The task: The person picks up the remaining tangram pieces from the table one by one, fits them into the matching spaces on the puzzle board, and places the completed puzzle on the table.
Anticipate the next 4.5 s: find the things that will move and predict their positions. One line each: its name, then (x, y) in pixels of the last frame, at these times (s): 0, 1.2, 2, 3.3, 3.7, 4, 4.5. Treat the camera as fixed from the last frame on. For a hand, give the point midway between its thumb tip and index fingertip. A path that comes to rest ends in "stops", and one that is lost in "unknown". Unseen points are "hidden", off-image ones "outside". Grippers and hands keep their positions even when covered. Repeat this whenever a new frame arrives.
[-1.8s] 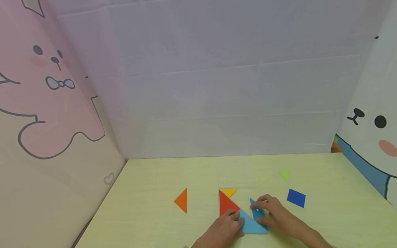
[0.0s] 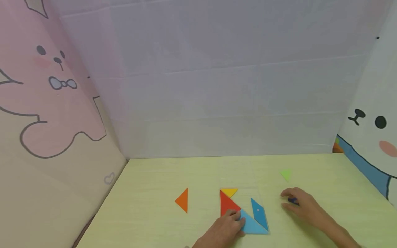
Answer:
dark blue square tangram piece: (294, 200) (297, 197) (297, 196) (295, 200) (296, 199) (292, 198) (285, 197)
right hand: (280, 201) (292, 196) (294, 196) (292, 199) (293, 194) (291, 193) (283, 191)

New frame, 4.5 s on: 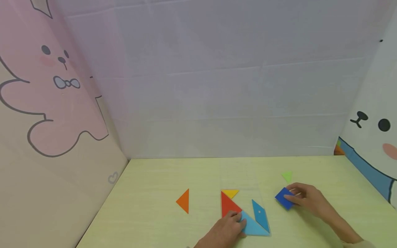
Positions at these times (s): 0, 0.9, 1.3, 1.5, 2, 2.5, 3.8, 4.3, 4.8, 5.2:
dark blue square tangram piece: (286, 198) (272, 197) (267, 196) (265, 197) (258, 198) (253, 197) (242, 199) stops
right hand: (285, 193) (270, 193) (266, 192) (263, 192) (257, 193) (251, 193) (240, 195) stops

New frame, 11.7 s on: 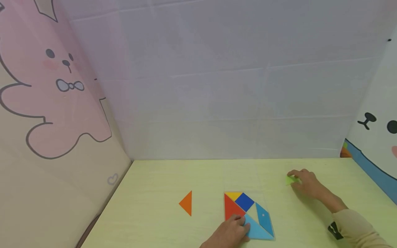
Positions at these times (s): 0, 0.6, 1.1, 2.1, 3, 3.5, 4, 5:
small light green triangle tangram piece: (292, 180) (290, 180) (290, 180) (287, 183) (285, 179) (281, 183) (277, 187) (262, 203)
left hand: (251, 237) (251, 237) (251, 237) (251, 236) (255, 229) (254, 230) (254, 230) (250, 239)
right hand: (289, 180) (288, 181) (288, 181) (289, 184) (286, 175) (283, 179) (278, 182) (262, 196)

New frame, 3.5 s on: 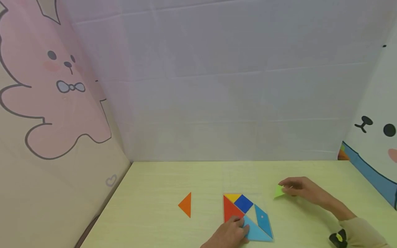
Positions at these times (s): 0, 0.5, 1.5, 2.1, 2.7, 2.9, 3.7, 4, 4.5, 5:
small light green triangle tangram piece: (279, 192) (275, 196) (258, 212) (251, 217) (248, 222) (248, 223) (248, 223) (248, 225) (248, 225) (247, 221)
left hand: (250, 239) (250, 240) outside stops
right hand: (281, 187) (276, 191) (259, 205) (252, 210) (247, 214) stops

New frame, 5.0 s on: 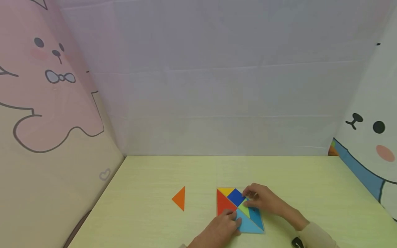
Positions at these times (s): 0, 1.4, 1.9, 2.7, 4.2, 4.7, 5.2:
orange triangle tangram piece: (180, 198) (180, 198) (180, 198) (180, 198) (183, 196) (184, 194) (186, 191)
left hand: (242, 230) (218, 207) (206, 200) (187, 196) (179, 198) (181, 194) (184, 190)
right hand: (243, 201) (246, 224) stops

